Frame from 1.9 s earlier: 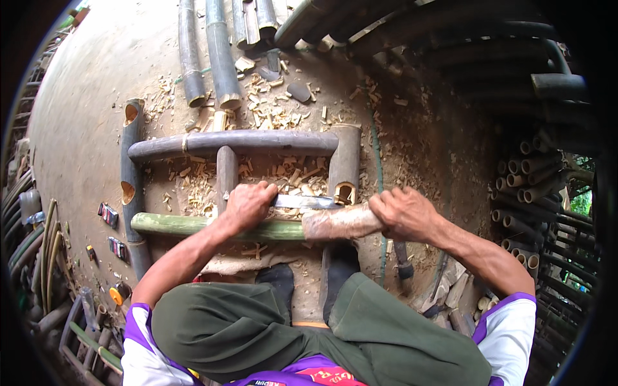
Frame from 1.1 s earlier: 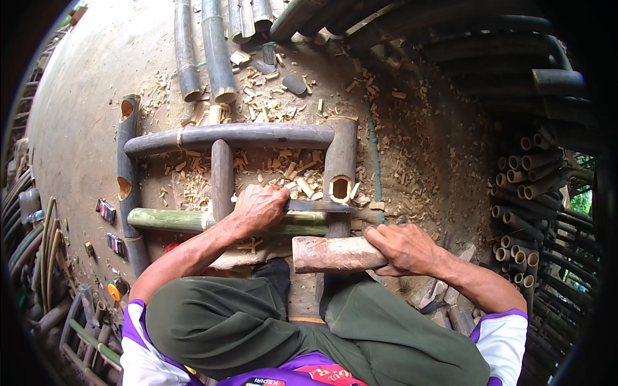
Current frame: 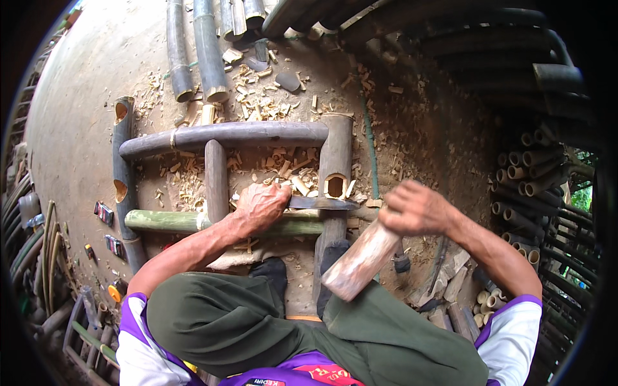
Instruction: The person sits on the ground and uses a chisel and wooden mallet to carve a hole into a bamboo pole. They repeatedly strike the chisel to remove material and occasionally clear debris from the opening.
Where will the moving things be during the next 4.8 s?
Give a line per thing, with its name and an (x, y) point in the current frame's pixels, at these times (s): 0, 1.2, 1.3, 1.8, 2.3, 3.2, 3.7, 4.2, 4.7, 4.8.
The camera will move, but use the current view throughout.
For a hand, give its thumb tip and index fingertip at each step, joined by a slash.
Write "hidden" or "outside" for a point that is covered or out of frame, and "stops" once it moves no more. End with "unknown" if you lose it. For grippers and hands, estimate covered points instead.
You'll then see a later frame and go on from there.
wooden block mallet: (365, 257) (365, 254) (374, 199) (398, 244) (363, 240) (379, 191) (357, 186) (369, 159) (347, 177) (347, 189)
long straight chisel knife: (304, 203) (306, 200) (301, 199) (255, 110) (292, 129) (287, 166) stops
left hand: (278, 201)/(276, 196) (276, 195)/(276, 190) (276, 195)/(278, 188) (239, 142)/(230, 131) (284, 149)/(262, 135) (280, 173)/(255, 169) (284, 170)/(258, 163) (280, 173)/(252, 167) (285, 174)/(255, 165) (282, 171)/(255, 161)
right hand: (390, 213)/(387, 203) (391, 211)/(389, 203) (404, 199)/(402, 178) (381, 276)/(400, 255) (381, 291)/(399, 273) (363, 227)/(393, 186) (360, 220)/(374, 185) (361, 198)/(377, 161) (346, 217)/(365, 181) (351, 223)/(364, 195)

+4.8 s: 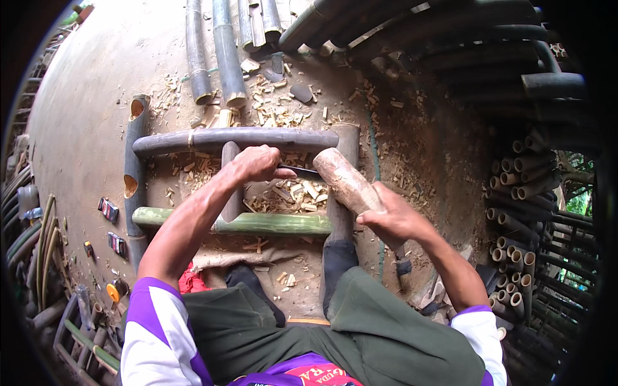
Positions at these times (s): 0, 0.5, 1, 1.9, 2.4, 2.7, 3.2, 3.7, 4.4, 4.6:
wooden block mallet: (355, 191) (359, 187) (353, 225) (337, 250) (342, 207) (386, 164) (369, 186) (361, 182) (396, 175) (407, 182)
long straight chisel knife: (295, 171) (294, 199) (292, 197) (290, 196) (290, 190) (295, 172) (294, 172) (292, 172) (322, 179) (319, 177)
left hand: (294, 175)/(267, 165) (274, 200)/(275, 190) (271, 196)/(270, 192) (269, 192)/(270, 188) (270, 187)/(272, 184) (297, 182)/(282, 179) (292, 179)/(268, 175) (290, 179)/(261, 175) (320, 185)/(291, 187) (317, 184)/(288, 182)
right hand: (359, 221)/(370, 197) (367, 225)/(379, 185) (377, 216)/(370, 202) (359, 226)/(357, 216) (368, 210)/(362, 186) (393, 192)/(389, 158) (369, 222)/(380, 184) (366, 212)/(375, 177) (392, 198)/(401, 170) (398, 206)/(412, 175)

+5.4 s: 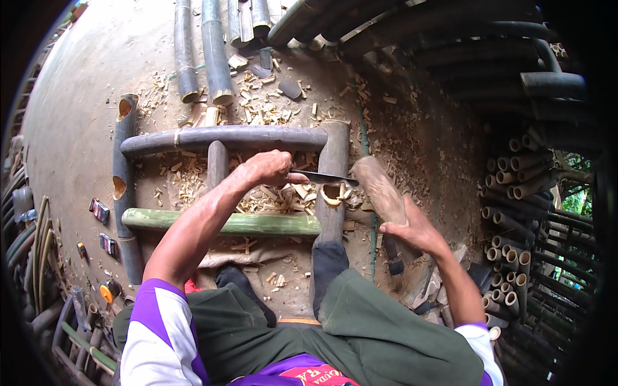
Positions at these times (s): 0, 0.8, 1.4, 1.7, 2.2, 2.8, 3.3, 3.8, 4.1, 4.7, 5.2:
wooden block mallet: (384, 197) (376, 242) (378, 246) (379, 237) (382, 249) (394, 192) (399, 188) (384, 185) (384, 187) (388, 194) (396, 180)
long straight chisel knife: (308, 175) (301, 204) (299, 202) (299, 202) (299, 199) (302, 166) (305, 179) (304, 179) (304, 179) (308, 179) (306, 210)
left hand: (307, 183)/(275, 178) (277, 203)/(279, 197) (274, 199)/(275, 194) (273, 197)/(273, 193) (275, 197)/(273, 193) (293, 189)/(286, 188) (304, 185)/(277, 183) (302, 185)/(275, 182) (301, 187)/(274, 181) (305, 184)/(280, 186) (291, 205)/(293, 189)
right hand: (381, 228)/(396, 196) (395, 232)/(398, 209) (398, 219)/(398, 210) (402, 220)/(403, 209) (405, 222)/(406, 212) (409, 226)/(415, 189) (395, 221)/(408, 186) (391, 209)/(399, 178) (390, 215)/(403, 184) (392, 220)/(400, 193) (396, 208)/(404, 177)

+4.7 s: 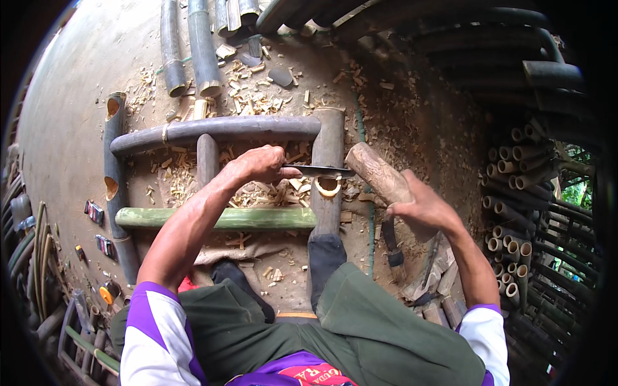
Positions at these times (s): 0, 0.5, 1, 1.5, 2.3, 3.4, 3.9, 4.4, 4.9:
wooden block mallet: (386, 184) (394, 170) (385, 208) (381, 204) (338, 250) (410, 140) stops
long straight chisel knife: (301, 170) (300, 202) (295, 192) (295, 190) (270, 190) (397, 187) (420, 212) stops
curved carving knife with black-wrapped handle: (394, 255) (394, 255) (394, 255) (394, 255) (394, 255) (394, 255) (389, 247) (441, 255) (487, 284)
left hand: (299, 175)/(273, 178) (285, 196)/(287, 180) (273, 190)/(284, 174) (274, 189)/(284, 174) (252, 192)/(266, 173) (365, 187)/(352, 169) (133, 195)/(133, 188) (132, 213)/(133, 205) (138, 206)/(141, 198)
right hand: (390, 211)/(398, 182) (395, 199)/(402, 166) (405, 212)/(401, 192) (407, 202)/(405, 185) (364, 248)/(357, 225) (387, 215)/(394, 198) (390, 263)/(405, 249) (447, 267)/(439, 265) (492, 286)/(486, 288)

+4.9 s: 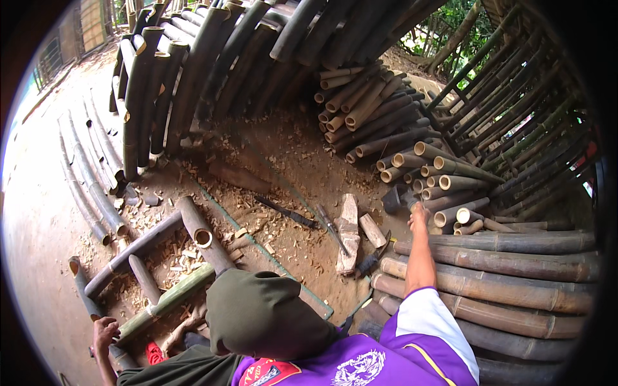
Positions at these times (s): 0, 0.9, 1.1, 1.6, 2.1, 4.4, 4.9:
curved carving knife with black-wrapped handle: (412, 203) (383, 168) (323, 123) (100, 181) (111, 211) (214, 240) (212, 244)
left hand: (114, 324)/(115, 321) (220, 368)/(215, 359) (238, 381)/(241, 370) (249, 385)/(248, 372) (255, 376)/(248, 370) (236, 225)/(206, 194) (235, 228)/(214, 205)
right hand: (418, 200)/(417, 207) (368, 178)/(373, 170) (311, 145)/(315, 121) (145, 184)/(143, 159) (155, 206)/(152, 186) (239, 231)/(232, 225) (239, 242)/(228, 238)

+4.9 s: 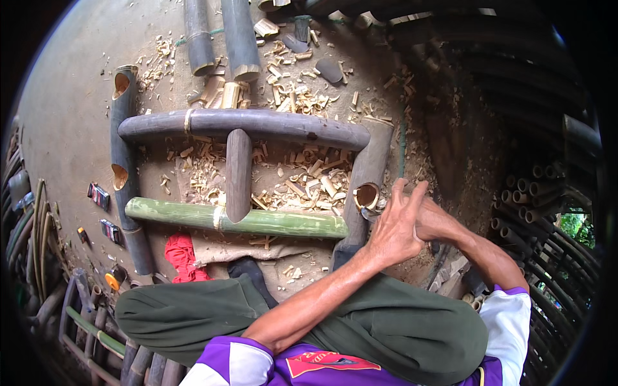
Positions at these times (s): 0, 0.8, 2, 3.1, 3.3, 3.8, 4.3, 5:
curved carving knife with black-wrapped handle: (375, 214) (327, 216) (362, 263) (342, 213) (313, 238) (306, 230) (307, 230) (329, 210)
left hand: (415, 234)/(422, 188) (305, 212)/(300, 205) (368, 280)/(351, 264) (317, 220)/(320, 213) (310, 261)/(297, 246) (300, 251)/(289, 232) (299, 249)/(289, 232) (303, 207)/(294, 202)
right hand: (396, 235)/(388, 214) (354, 212)/(335, 212) (368, 226)/(362, 237) (362, 201)/(356, 201) (336, 210)/(328, 211) (337, 204)/(328, 204) (333, 204)/(322, 206) (349, 209)/(330, 207)

